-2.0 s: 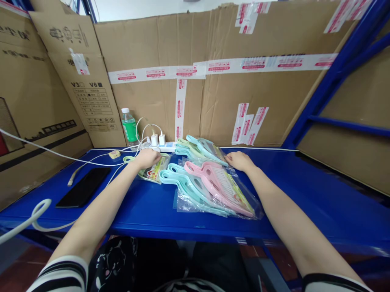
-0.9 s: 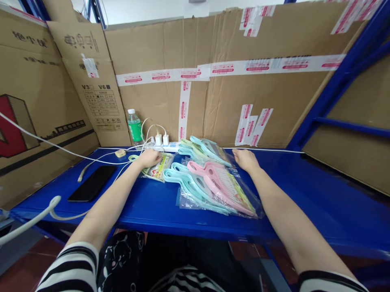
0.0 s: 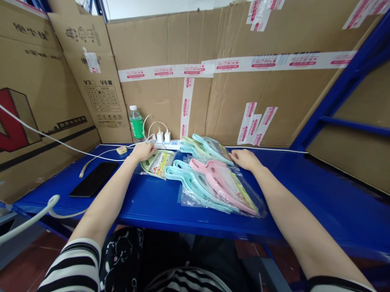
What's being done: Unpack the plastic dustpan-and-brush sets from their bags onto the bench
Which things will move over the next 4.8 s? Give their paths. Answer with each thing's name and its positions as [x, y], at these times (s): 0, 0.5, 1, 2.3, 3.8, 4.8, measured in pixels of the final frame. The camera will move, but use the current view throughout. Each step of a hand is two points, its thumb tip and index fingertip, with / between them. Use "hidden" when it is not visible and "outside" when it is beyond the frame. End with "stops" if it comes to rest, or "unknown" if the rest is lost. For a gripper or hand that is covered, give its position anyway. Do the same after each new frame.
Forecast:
left hand: [155, 149]/[151, 152] [153, 153]/[147, 158] [159, 149]/[157, 154] [152, 150]/[146, 152] [149, 161]/[143, 162] [150, 160]/[144, 162]

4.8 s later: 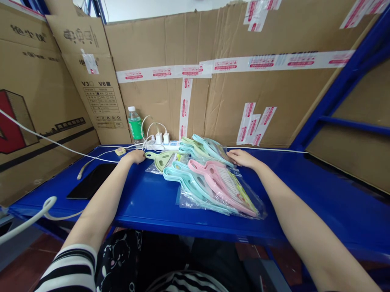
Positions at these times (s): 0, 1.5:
right hand: [220, 153]/[230, 160] [237, 160]/[240, 159]

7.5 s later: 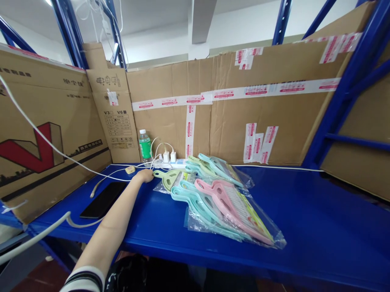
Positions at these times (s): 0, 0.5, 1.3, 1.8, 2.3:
left hand: [155, 181]/[153, 177] [155, 181]/[152, 179] [177, 155]/[176, 160] [168, 160]/[168, 163] [169, 162]/[169, 164]

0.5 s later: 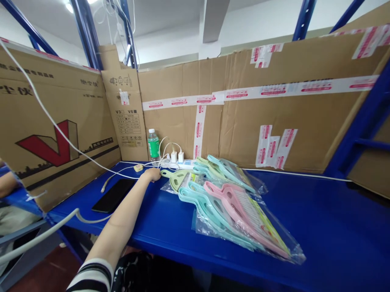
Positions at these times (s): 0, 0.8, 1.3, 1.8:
left hand: [162, 180]/[159, 177] [186, 154]/[185, 159] [177, 159]/[176, 162] [177, 162]/[177, 163]

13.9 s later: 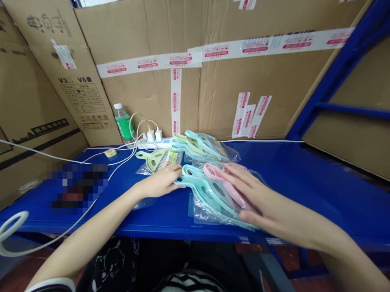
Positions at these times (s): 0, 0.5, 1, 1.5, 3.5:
stack of bagged pink and blue dustpan sets: [227, 193] [245, 200] [276, 187] [285, 184] [285, 184]
stack of bagged green and blue dustpan sets: [201, 147] [201, 147] [201, 147] [201, 147] [239, 146]
right hand: [231, 209]/[217, 170] [247, 221]/[240, 181] [285, 202]/[275, 167] [289, 200]/[302, 159] [226, 142]/[228, 135]

